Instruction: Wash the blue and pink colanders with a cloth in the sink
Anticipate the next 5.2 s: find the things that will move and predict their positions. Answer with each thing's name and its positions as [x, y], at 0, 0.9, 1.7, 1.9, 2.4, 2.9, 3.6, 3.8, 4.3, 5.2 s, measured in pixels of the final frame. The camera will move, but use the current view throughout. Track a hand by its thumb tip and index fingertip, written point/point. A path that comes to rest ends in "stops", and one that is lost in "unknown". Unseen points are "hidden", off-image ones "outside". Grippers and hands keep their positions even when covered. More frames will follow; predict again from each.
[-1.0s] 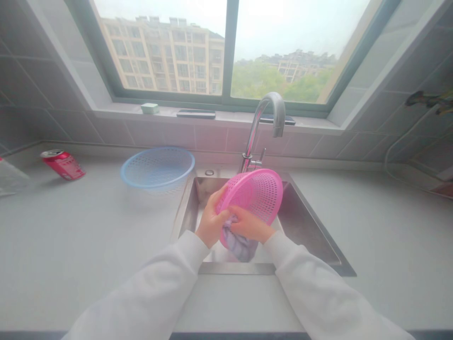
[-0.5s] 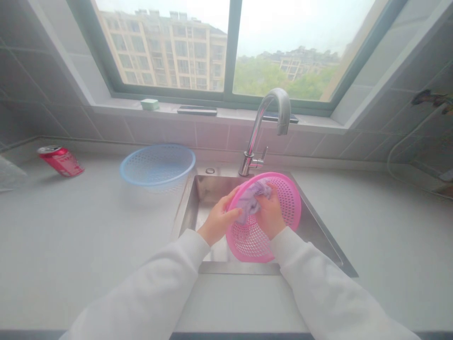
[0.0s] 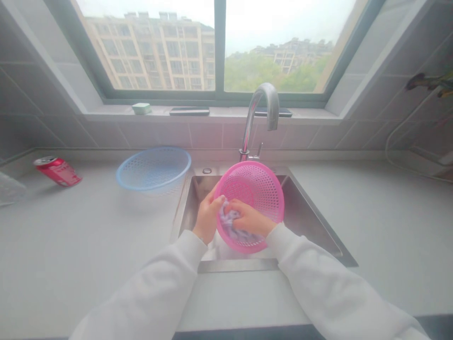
pink plastic colander: [250, 205] [255, 202] [252, 214] [248, 197] [252, 201] [260, 211] [259, 210] [247, 201] [261, 205] [261, 206]
lavender striped cloth: [234, 223] [235, 234] [233, 226] [248, 211] [237, 234] [245, 201] [248, 197] [231, 225] [244, 210] [249, 209]
left hand: [227, 195]/[228, 185] [243, 216]/[233, 189] [231, 205]/[230, 187] [237, 220]/[228, 185] [234, 205]/[227, 182] [240, 207]/[236, 187] [239, 208]/[235, 187] [226, 199]/[222, 183] [238, 210]/[232, 187] [247, 222]/[237, 187]
right hand: [234, 220]/[228, 213] [233, 216]/[228, 205] [235, 214]/[234, 208] [249, 195]/[250, 186] [234, 225]/[225, 223] [244, 196]/[249, 186] [243, 197]/[246, 186] [236, 224]/[227, 220] [241, 203]/[238, 192] [242, 203]/[238, 195]

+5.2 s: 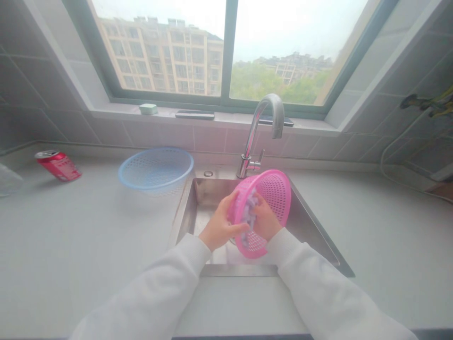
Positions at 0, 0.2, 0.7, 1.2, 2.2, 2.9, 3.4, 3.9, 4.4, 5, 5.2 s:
pink plastic colander: [260, 211] [248, 213] [256, 212] [256, 212] [251, 203] [255, 218] [246, 208] [251, 209] [245, 227] [251, 202] [249, 210]
lavender striped cloth: [248, 213] [232, 237] [236, 211] [240, 226] [252, 218] [246, 206] [230, 235] [232, 231] [229, 231] [236, 212] [234, 231]
left hand: [246, 226]/[237, 191] [228, 203]/[225, 188] [233, 206]/[231, 187] [240, 219]/[237, 193] [242, 235]/[234, 191] [237, 216]/[236, 190] [225, 204]/[223, 184] [230, 209]/[227, 186] [218, 204]/[220, 184] [233, 211]/[223, 184] [227, 205]/[224, 188]
right hand: [242, 207]/[238, 199] [238, 236]/[228, 237] [235, 211]/[236, 202] [238, 214]/[237, 207] [252, 197]/[253, 187] [246, 199]/[251, 191] [239, 234]/[230, 237] [233, 226]/[227, 218] [235, 223]/[230, 217] [237, 221]/[235, 213] [241, 232]/[235, 228]

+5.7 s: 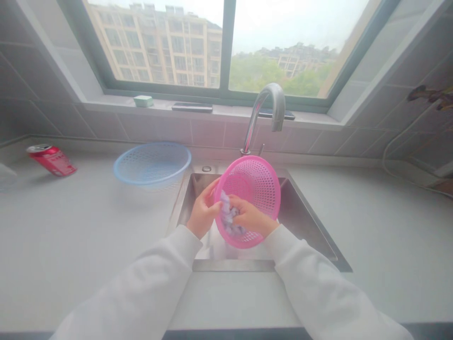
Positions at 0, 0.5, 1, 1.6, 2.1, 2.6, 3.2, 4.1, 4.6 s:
pink plastic colander: [248, 200] [258, 202] [256, 202] [246, 211] [253, 204] [253, 205] [246, 209] [249, 204] [235, 196]
lavender striped cloth: [230, 216] [244, 217] [238, 233] [231, 233] [235, 232] [243, 210] [231, 237] [239, 212] [222, 210]
left hand: [228, 205]/[225, 181] [233, 219]/[236, 188] [232, 221]/[239, 193] [236, 209]/[229, 184] [237, 214]/[232, 185] [236, 215]/[237, 190] [237, 214]/[235, 191] [233, 213]/[234, 189] [208, 184]/[211, 177]
right hand: [233, 220]/[225, 212] [239, 205]/[236, 195] [233, 216]/[229, 206] [231, 219]/[226, 207] [229, 219]/[225, 212] [238, 201]/[239, 191] [232, 221]/[225, 215] [233, 205]/[232, 195] [229, 218]/[217, 210]

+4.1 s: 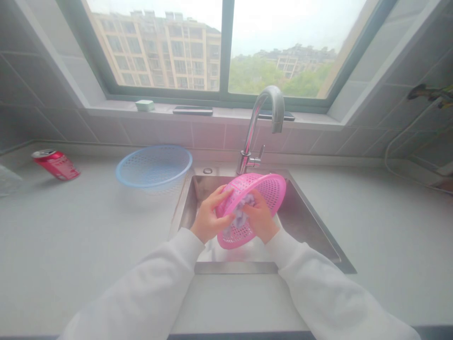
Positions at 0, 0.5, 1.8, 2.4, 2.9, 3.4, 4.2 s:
pink plastic colander: [251, 205] [236, 197] [246, 211] [245, 214] [242, 205] [241, 206] [242, 209]
lavender striped cloth: [241, 213] [224, 211] [234, 228] [232, 234] [232, 224] [229, 225] [232, 227]
left hand: [235, 215]/[235, 191] [209, 186]/[212, 178] [231, 203]/[225, 185] [232, 206]/[218, 181] [227, 201]/[216, 179] [219, 195]/[218, 183] [224, 201]/[223, 184]
right hand: [234, 207]/[233, 196] [230, 220]/[218, 212] [227, 220]/[229, 210] [231, 228]/[225, 219] [238, 228]/[231, 227] stops

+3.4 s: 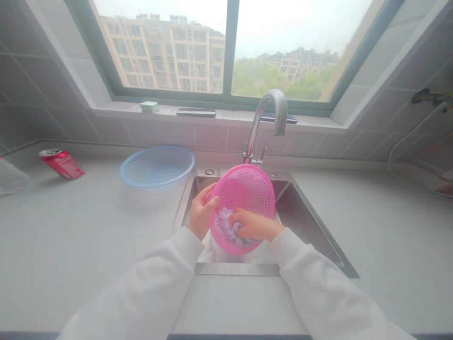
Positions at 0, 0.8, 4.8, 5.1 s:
pink plastic colander: [243, 208] [244, 210] [222, 225] [225, 228]
lavender striped cloth: [230, 227] [233, 229] [228, 210] [229, 211]
left hand: [221, 196]/[220, 184] [226, 202]/[225, 186] [244, 213]/[244, 202] [239, 226]/[245, 206]
right hand: [242, 231]/[231, 229] [240, 230]/[232, 229] [239, 223]/[229, 213] [237, 218]/[228, 204]

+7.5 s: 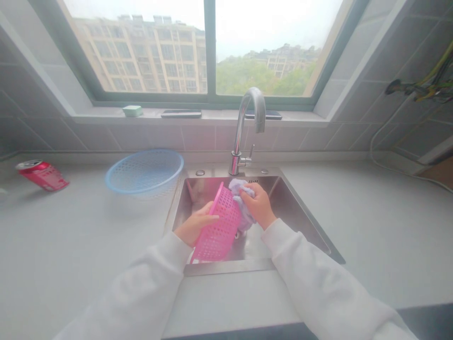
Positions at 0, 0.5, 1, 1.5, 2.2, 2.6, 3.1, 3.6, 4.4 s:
pink plastic colander: [218, 225] [213, 222] [210, 224] [212, 220] [222, 228] [211, 235] [223, 227] [223, 229] [222, 225]
lavender striped cloth: [241, 200] [228, 212] [219, 219] [225, 215] [250, 210] [227, 214] [243, 204] [244, 201] [248, 212]
left hand: [222, 215]/[230, 204] [224, 240]/[234, 208] [220, 235]/[231, 211] [216, 239]/[229, 214] [214, 246]/[234, 203] [227, 236]/[235, 220] [221, 243]/[241, 220] [218, 245]/[239, 225] [224, 244]/[236, 213]
right hand: [240, 191]/[240, 190] [229, 211]/[225, 207] [222, 223]/[220, 221] [229, 216]/[227, 215] [248, 189]/[249, 191] [230, 218]/[226, 214] [240, 198]/[238, 197] [240, 196]/[238, 194] [246, 189]/[244, 193]

